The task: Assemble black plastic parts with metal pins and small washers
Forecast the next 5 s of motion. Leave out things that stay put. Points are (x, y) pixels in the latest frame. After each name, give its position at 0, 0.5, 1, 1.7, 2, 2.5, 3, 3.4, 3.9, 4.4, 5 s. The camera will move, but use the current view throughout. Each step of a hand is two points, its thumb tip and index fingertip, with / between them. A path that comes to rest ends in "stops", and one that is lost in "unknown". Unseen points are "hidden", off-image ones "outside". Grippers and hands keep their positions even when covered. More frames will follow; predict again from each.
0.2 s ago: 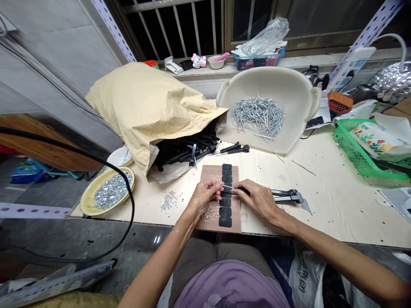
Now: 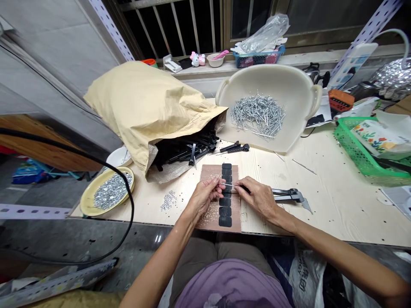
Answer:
left hand: (221, 177)/(226, 181) (225, 181)/(226, 181) (225, 179)/(226, 184) (221, 181)/(222, 182) (222, 182)/(223, 185) (222, 182)/(222, 185) (221, 182)/(222, 189) (220, 180)/(217, 186) (221, 175)/(222, 181) stops
right hand: (238, 188)/(236, 187) (239, 186)/(238, 185) (241, 186)/(239, 186) (238, 186)/(236, 187) (237, 186)/(235, 185) (235, 186)/(236, 186) (236, 184)/(235, 187) (241, 180)/(238, 180) (234, 185)/(229, 180) (235, 185)/(233, 183) (235, 184)/(235, 186)

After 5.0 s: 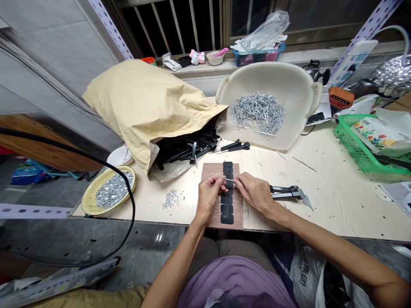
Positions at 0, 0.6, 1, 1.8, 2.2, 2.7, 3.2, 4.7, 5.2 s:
black plastic part with metal pin: (238, 181) (238, 183) (242, 178) (240, 180) (239, 181) (244, 187) (282, 190) stops
black plastic part with metal pin: (230, 145) (230, 145) (230, 145) (230, 145) (230, 145) (230, 145) (227, 147) (220, 193) (224, 195)
left hand: (225, 178)/(226, 178) (227, 178)/(227, 180) (224, 177)/(222, 171) (208, 180)/(207, 172) (208, 180)/(207, 172) (207, 180)/(206, 172) (186, 190)/(188, 183) (203, 188)/(203, 189) (211, 192)/(211, 190)

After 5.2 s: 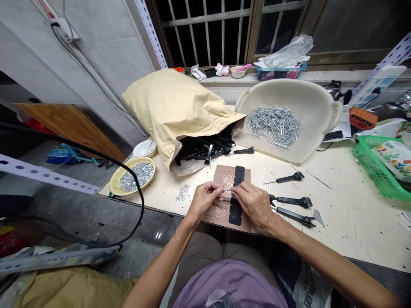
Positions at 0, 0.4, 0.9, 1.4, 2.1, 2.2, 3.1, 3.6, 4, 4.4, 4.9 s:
black plastic part with metal pin: (238, 192) (238, 193) (239, 192) (253, 183) (248, 201) (250, 185) (249, 192) (253, 193) (291, 206) stops
black plastic part with metal pin: (243, 151) (243, 151) (243, 151) (243, 151) (243, 151) (243, 151) (243, 151) (243, 151) (243, 151) (240, 154) (243, 177)
left hand: (224, 189)/(224, 188) (224, 189)/(224, 189) (226, 189)/(225, 189) (231, 187)/(229, 178) (220, 184)/(219, 177) (221, 184)/(220, 178) (220, 185)/(220, 178) (219, 185)/(219, 178) (214, 185)/(215, 178) (180, 197)/(182, 193) (189, 196)/(190, 197)
right hand: (235, 192)/(234, 192) (234, 194)/(233, 193) (235, 193)/(233, 193) (248, 182)/(248, 183) (248, 187)/(246, 194) (248, 185)/(246, 191) (248, 191)/(245, 196) (252, 193)/(252, 197) (249, 164)/(248, 164) (235, 156)/(233, 155) (237, 180)/(231, 174)

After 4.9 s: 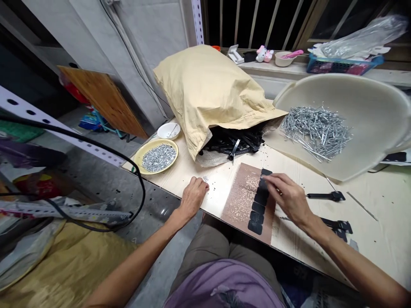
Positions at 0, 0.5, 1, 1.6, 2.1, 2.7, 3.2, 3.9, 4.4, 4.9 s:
black plastic part with metal pin: (275, 182) (255, 193) (260, 194) (263, 197) (265, 198) (266, 198) (285, 187) (275, 204) (287, 180) (274, 216)
left hand: (209, 189)/(210, 190) (238, 183)/(236, 183) (244, 185)/(242, 185) (251, 187)/(246, 184) (253, 190)/(249, 189) (254, 191)/(250, 190) (253, 187)/(248, 177) (246, 184)/(241, 175) stops
right hand: (269, 185)/(263, 177) (252, 195)/(243, 186) (259, 197)/(250, 188) (262, 198)/(256, 194) (264, 198)/(261, 199) (263, 198)/(259, 197) (281, 184)/(278, 184) (278, 196)/(273, 201) (281, 185)/(279, 189) (279, 210)/(276, 212)

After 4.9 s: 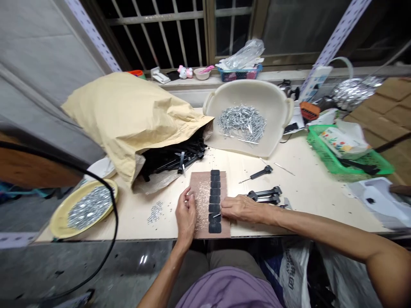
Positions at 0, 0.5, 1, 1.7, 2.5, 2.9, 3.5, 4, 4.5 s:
black plastic part with metal pin: (265, 192) (265, 192) (270, 198) (274, 190) hidden hidden hidden hidden hidden
black plastic part with metal pin: (266, 199) (266, 199) (270, 204) (278, 198) hidden hidden hidden hidden hidden
black plastic part with metal pin: (226, 212) (268, 203) (264, 205) (269, 196) hidden hidden hidden hidden hidden
black plastic part with metal pin: (259, 174) (271, 172) (274, 189) (275, 186) hidden hidden hidden hidden hidden
bunch of black plastic parts: hidden hidden hidden hidden hidden hidden hidden (173, 160) (169, 174)
left hand: (193, 195)/(190, 188) (194, 195)/(192, 188) (195, 195)/(194, 188) (195, 195)/(195, 188) (198, 196)/(198, 189) (194, 197)/(196, 192) (178, 178)/(184, 169) (174, 164)/(179, 160) (176, 176)/(178, 177)
right hand: (226, 205)/(227, 208) (253, 176)/(252, 177) (250, 193)/(249, 183) (258, 193)/(253, 188) (348, 235)/(342, 225) (271, 165)/(270, 164) (211, 162)/(210, 162) (198, 155)/(198, 150) (194, 157)/(190, 157)

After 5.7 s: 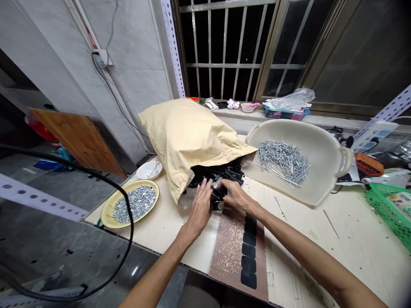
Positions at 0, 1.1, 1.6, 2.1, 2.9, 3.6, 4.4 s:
bunch of black plastic parts: (216, 197) (224, 199) (206, 206) (208, 205) (233, 203) (261, 211) (280, 221)
black plastic part with metal pin: hidden (251, 194) (217, 185) hidden hidden hidden hidden
thin metal pin: hidden hidden hidden hidden (251, 195) (290, 190) (323, 209)
left hand: (211, 201)/(217, 189) (234, 199)/(235, 199) (215, 203)/(215, 202) (218, 206)/(219, 202) (247, 210)/(242, 203) (276, 224)/(269, 212) (295, 233)/(287, 219)
right hand: (221, 195)/(218, 191) (253, 202)/(246, 197) (227, 196)/(219, 193) (226, 191)/(226, 195) (256, 196)/(254, 186) (298, 187)/(304, 169) (332, 217)/(328, 219)

